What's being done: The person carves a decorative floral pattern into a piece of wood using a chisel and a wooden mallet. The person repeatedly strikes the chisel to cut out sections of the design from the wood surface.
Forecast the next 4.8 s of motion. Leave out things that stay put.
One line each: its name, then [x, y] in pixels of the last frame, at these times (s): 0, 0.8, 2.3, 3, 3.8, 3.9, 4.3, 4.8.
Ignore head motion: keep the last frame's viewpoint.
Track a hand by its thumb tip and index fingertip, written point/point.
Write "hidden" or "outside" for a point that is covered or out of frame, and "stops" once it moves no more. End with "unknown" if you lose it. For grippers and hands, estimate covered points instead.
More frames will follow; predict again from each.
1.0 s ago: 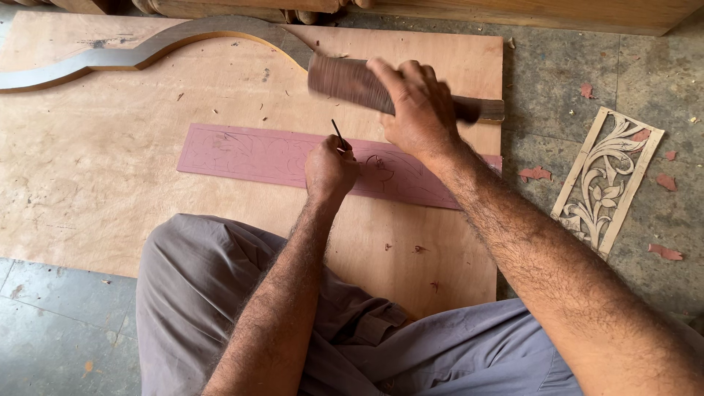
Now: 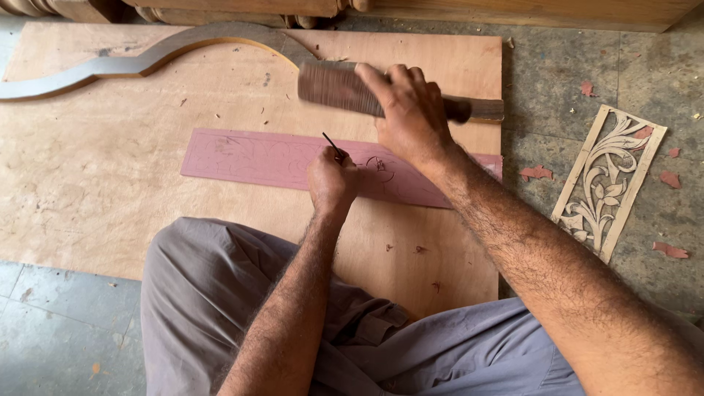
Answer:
dark wooden mallet: [381, 95] [364, 100] [568, 122] [616, 137] [647, 156] [648, 156] [619, 160] [489, 77]
thin metal chisel: [334, 147] [333, 155] [345, 145] [382, 184] [401, 184] [398, 173] [371, 164] [337, 152]
left hand: [348, 160]/[345, 160] [348, 161]/[345, 163] [345, 142]/[355, 137] [394, 198]/[384, 193] [396, 196]/[388, 195] [394, 186]/[391, 190] [485, 246]/[505, 235] [341, 154]/[342, 147]
right hand: [387, 112]/[362, 72] [367, 106]/[334, 87] [538, 159]/[570, 93] [581, 170]/[609, 119] [608, 178]/[633, 137] [612, 179]/[632, 139] [588, 181]/[607, 139] [484, 104]/[501, 53]

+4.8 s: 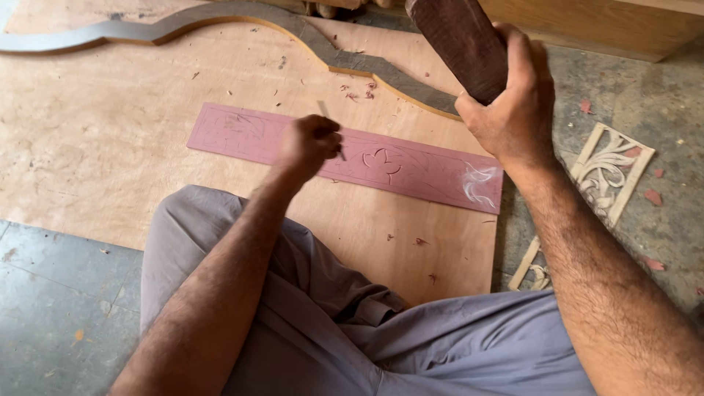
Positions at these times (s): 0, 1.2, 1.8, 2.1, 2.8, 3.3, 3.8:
dark wooden mallet: [484, 64] [439, 101] [437, 113] [438, 110] [435, 105] [434, 102] [423, 102]
thin metal chisel: [332, 131] [365, 140] [371, 140] [369, 140] [365, 141] stops
left hand: [336, 132]/[338, 126] [368, 147]/[370, 144] [371, 147]/[372, 146] [372, 149]/[371, 146] [372, 159]/[370, 151] stops
right hand: [477, 90]/[497, 41] [438, 126]/[444, 70] [437, 131]/[427, 79] [428, 133]/[422, 79] [431, 127]/[416, 73] [435, 116]/[410, 74] [421, 115]/[396, 75]

